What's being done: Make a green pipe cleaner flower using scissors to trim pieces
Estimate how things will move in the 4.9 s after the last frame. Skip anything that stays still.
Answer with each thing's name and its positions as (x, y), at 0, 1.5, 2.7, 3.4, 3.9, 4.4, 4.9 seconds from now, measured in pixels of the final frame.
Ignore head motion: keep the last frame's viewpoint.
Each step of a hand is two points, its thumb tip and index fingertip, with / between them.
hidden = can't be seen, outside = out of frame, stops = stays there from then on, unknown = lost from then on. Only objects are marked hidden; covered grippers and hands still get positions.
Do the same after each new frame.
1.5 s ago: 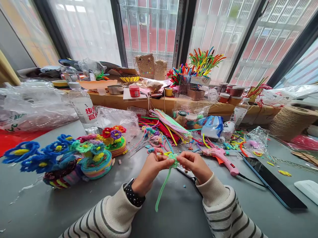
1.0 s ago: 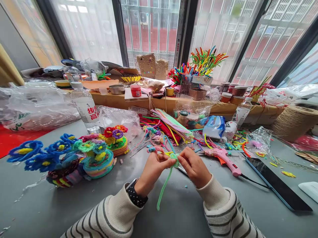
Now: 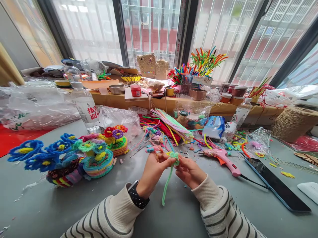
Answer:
light green pipe cleaner flower: (173, 160) (172, 157) (159, 147) (159, 148) (172, 136) (171, 140) (172, 142)
thin metal rod tool: hidden hidden hidden (185, 158) (180, 145) (175, 154) (174, 154)
left hand: (177, 158)/(168, 157) (172, 155)/(167, 148) (159, 143)/(154, 137) (161, 146)/(155, 139) (171, 133)/(162, 130) (172, 137)/(162, 136) (172, 139)/(162, 138)
right hand: (178, 155)/(177, 161) (171, 162)/(170, 168) (177, 164)/(177, 169) (193, 163)/(192, 163) (176, 154)/(178, 161) (171, 159)/(175, 168) (171, 158)/(173, 169)

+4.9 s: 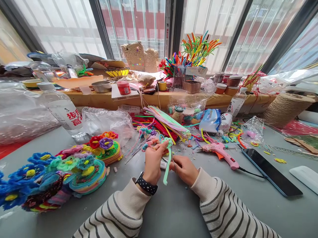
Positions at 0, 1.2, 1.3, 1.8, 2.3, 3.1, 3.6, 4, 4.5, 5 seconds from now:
right hand: (169, 162)/(172, 171) (172, 163)/(179, 169) (172, 163)/(180, 169) (172, 162)/(180, 170) (173, 164)/(177, 173) (174, 164)/(177, 171) (175, 163)/(178, 171) (174, 160)/(183, 169) (175, 167)/(181, 173) (177, 167)/(180, 176)

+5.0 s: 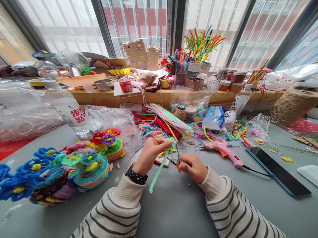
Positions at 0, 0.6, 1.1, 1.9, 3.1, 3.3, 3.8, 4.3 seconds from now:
light green pipe cleaner flower: (170, 144) (168, 144) (174, 164) (177, 151) (171, 143) stops
thin metal rod tool: (178, 154) (179, 155) (184, 146) (190, 142) (177, 154) (177, 154) stops
left hand: (173, 143)/(163, 134) (170, 141)/(163, 133) (180, 159)/(177, 145) (179, 151)/(175, 145) (171, 144)/(165, 140) (172, 144)/(165, 143) (170, 143)/(164, 143) (171, 142)/(164, 138)
right hand: (180, 164)/(182, 173) (177, 163)/(187, 173) (177, 155)/(184, 163) (182, 147)/(186, 157) (177, 164)/(174, 170) (177, 162)/(174, 169) (174, 159)/(177, 170) (180, 164)/(179, 171)

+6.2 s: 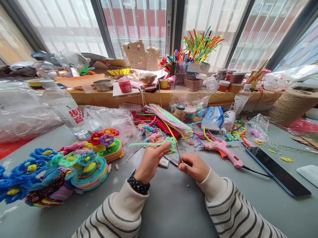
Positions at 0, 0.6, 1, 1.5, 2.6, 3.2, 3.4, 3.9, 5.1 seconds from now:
left hand: (170, 143)/(165, 137) (170, 144)/(166, 136) (169, 143)/(163, 133) (173, 145)/(165, 135) (170, 142)/(160, 130) (172, 143)/(163, 131) (170, 143)/(164, 132) (171, 145)/(167, 140) (172, 144)/(165, 134)
right hand: (178, 165)/(183, 170) (179, 167)/(185, 173) (179, 161)/(186, 171) (180, 164)/(182, 172) (180, 161)/(183, 171) (179, 164)/(180, 174) (178, 163)/(182, 173) (183, 167)/(179, 178) (181, 167)/(180, 177)

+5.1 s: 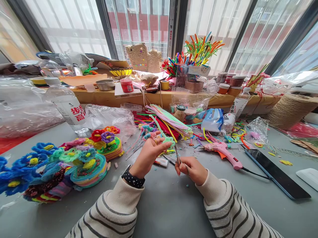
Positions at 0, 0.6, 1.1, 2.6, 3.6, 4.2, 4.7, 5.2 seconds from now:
right hand: (180, 165)/(179, 177) (175, 165)/(185, 174) (174, 173)/(184, 173) (178, 165)/(183, 172) (177, 165)/(181, 172) (176, 162)/(187, 170) (177, 168)/(187, 172) (177, 163)/(191, 170)

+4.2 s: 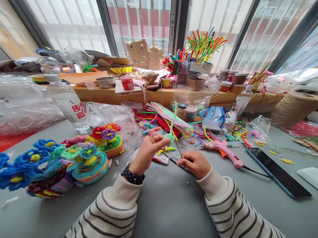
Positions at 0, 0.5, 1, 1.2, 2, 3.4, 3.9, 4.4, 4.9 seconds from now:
light green pipe cleaner flower: (169, 138) (170, 140) (170, 139) (170, 140) (179, 151) (178, 151) (171, 141) stops
thin metal rod tool: (179, 151) (179, 152) (180, 152) (183, 146) (193, 147) (193, 143) (194, 140) (180, 152) (180, 152)
left hand: (170, 140)/(162, 128) (173, 141)/(164, 128) (172, 139)/(167, 134) (173, 141)/(167, 137) (183, 152)/(174, 139) (182, 154)/(173, 141) (174, 143)/(165, 136) stops
right hand: (177, 159)/(188, 168) (178, 165)/(188, 170) (177, 161)/(192, 167) (180, 157)/(189, 165) (184, 148)/(188, 155) (182, 150)/(183, 152) (185, 150)/(183, 157) (175, 166)/(184, 166) (175, 164)/(188, 166)

